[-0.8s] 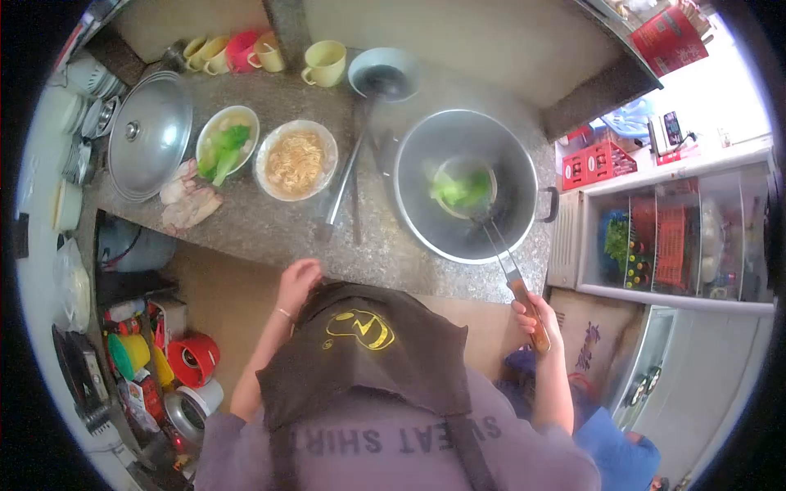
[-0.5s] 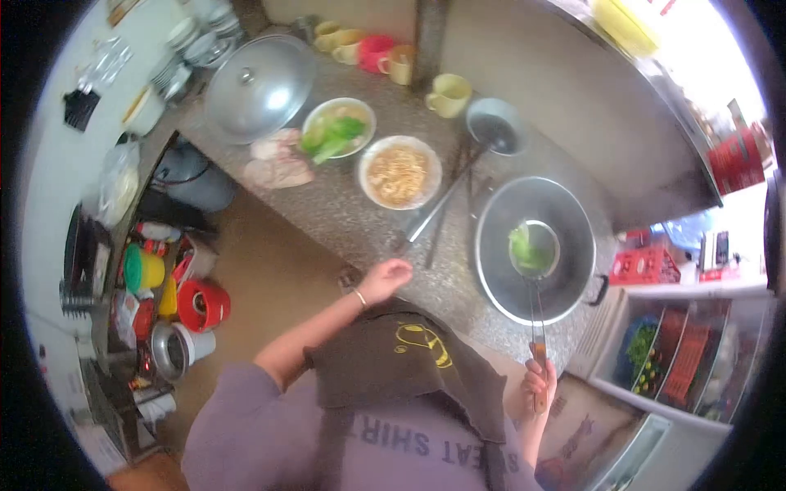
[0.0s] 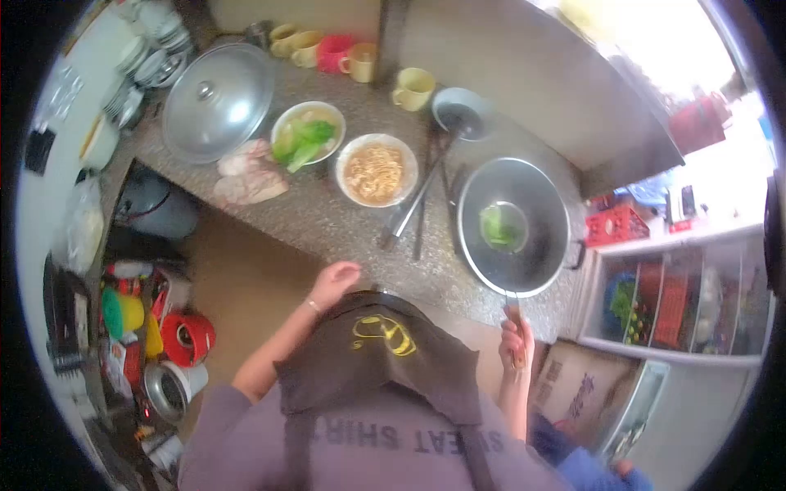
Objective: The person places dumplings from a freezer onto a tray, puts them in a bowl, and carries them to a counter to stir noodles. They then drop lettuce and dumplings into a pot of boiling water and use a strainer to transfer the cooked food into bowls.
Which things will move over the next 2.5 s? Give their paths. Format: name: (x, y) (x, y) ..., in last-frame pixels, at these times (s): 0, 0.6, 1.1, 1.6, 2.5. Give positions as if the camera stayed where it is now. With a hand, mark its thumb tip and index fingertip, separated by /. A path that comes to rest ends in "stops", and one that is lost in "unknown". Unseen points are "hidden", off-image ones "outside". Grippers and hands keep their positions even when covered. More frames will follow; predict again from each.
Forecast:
wire strainer with wooden handle: (507, 260) (394, 204) (519, 225) (528, 258) (525, 252)
bunch of cooked green lettuce: (499, 227) (382, 161) stops
left hand: (356, 275)/(357, 269) (280, 269)/(284, 266) (286, 272)/(289, 269) (314, 258)/(316, 256) (339, 253)/(340, 251)
right hand: (526, 322)/(509, 310) (412, 292)/(424, 267) (499, 289)/(507, 276) (522, 271)/(528, 268) (518, 297)/(516, 292)

